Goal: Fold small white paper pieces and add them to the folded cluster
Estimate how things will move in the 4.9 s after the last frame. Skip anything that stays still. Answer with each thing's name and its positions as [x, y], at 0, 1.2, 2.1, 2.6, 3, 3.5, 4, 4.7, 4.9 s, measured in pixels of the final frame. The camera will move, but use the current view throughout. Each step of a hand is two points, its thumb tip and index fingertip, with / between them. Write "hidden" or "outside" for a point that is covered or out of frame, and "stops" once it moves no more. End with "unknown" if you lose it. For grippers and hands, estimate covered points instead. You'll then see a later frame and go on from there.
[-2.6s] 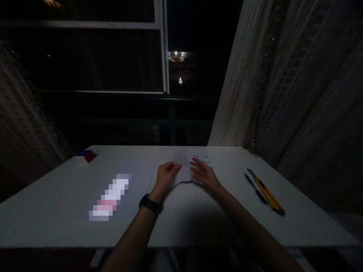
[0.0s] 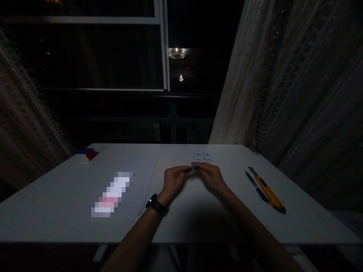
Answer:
folded white paper: [191, 169] [194, 175] [195, 174] [196, 172] [194, 175] [197, 191] [190, 187] stops
left hand: [187, 171]/[191, 168] [191, 173]/[194, 171] [188, 174]/[194, 171] [188, 173]/[194, 170] [194, 174]/[193, 178] [197, 177]/[188, 187] [190, 173]/[189, 178] stops
right hand: [198, 170]/[192, 167] [200, 166]/[195, 166] [201, 171]/[200, 170] [200, 171]/[198, 168] [198, 166]/[197, 168] [198, 168]/[196, 170] [194, 174]/[194, 178] [193, 179]/[195, 182] [194, 176]/[195, 181]

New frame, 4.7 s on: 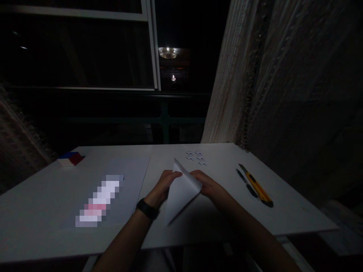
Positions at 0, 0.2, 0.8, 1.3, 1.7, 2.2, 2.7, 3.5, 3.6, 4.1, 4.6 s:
folded white paper: [181, 190] [182, 190] [181, 190] [180, 189] [179, 187] [179, 187] [181, 172] [184, 174] [184, 174] [186, 178] [187, 182]
left hand: [182, 174]/[183, 179] [182, 174]/[183, 179] [181, 173]/[184, 176] [182, 172]/[184, 177] [179, 171]/[182, 174] [180, 170]/[183, 176] [179, 167]/[179, 166] [181, 171]/[184, 169] [183, 171]/[185, 170] [186, 173]/[185, 173] [188, 175]/[183, 177]
right hand: [186, 180]/[188, 182] [186, 177]/[187, 182] [185, 176]/[186, 181] [184, 175]/[185, 180] [185, 174]/[185, 179] [185, 175]/[185, 179] [187, 167]/[189, 177] [192, 168]/[192, 167] [191, 167]/[191, 166] [194, 165]/[194, 163] [195, 162]/[196, 167]

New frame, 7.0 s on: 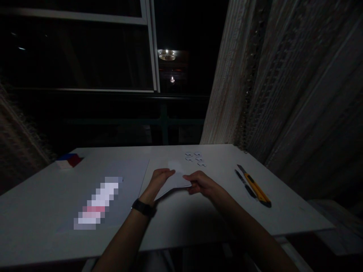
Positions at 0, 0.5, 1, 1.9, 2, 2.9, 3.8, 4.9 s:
folded white paper: [175, 180] [173, 180] [173, 183] [171, 182] [171, 182] [178, 178] [182, 184] [182, 196]
right hand: [183, 177]/[184, 181] [183, 178]/[185, 185] [181, 181]/[184, 189] [181, 180]/[186, 189] [181, 179]/[186, 188] [182, 177]/[187, 181] [187, 174]/[192, 177] [187, 174]/[195, 177]

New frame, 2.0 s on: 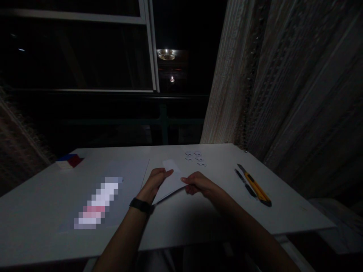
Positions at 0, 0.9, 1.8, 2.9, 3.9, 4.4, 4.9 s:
folded white paper: [171, 182] [178, 178] [182, 183] [182, 195] [180, 191] [180, 192] [179, 187]
right hand: [181, 179]/[186, 188] [182, 176]/[187, 180] [186, 174]/[192, 177] [187, 173]/[195, 176] [186, 173]/[192, 176] [188, 165]/[192, 176] [185, 171]/[190, 177]

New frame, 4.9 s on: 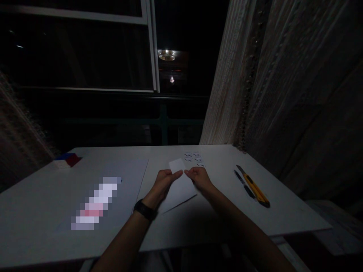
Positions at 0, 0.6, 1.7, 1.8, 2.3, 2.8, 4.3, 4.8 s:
folded white paper: [179, 187] [171, 188] [173, 187] [171, 186] [170, 182] [192, 189] [192, 196] [190, 184]
right hand: [184, 172]/[189, 178] [180, 177]/[184, 182] [182, 176]/[181, 178] [182, 177]/[181, 179] [185, 173]/[184, 173] [196, 181]/[196, 181] [193, 185]/[191, 185] [204, 166]/[200, 166]

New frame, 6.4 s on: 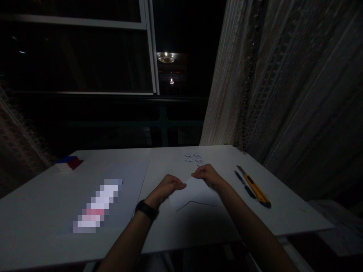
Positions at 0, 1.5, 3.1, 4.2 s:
folded white paper: [194, 193] [197, 187] [175, 189] [176, 199]
yellow utility knife: [255, 188] [255, 188] [232, 172] [189, 188]
left hand: [187, 185]/[183, 189] [182, 176]/[183, 182] [176, 202]/[173, 185] [170, 204]/[172, 192]
right hand: [192, 176]/[195, 177] [196, 171]/[199, 173] [234, 177]/[234, 175] [195, 191]/[193, 189]

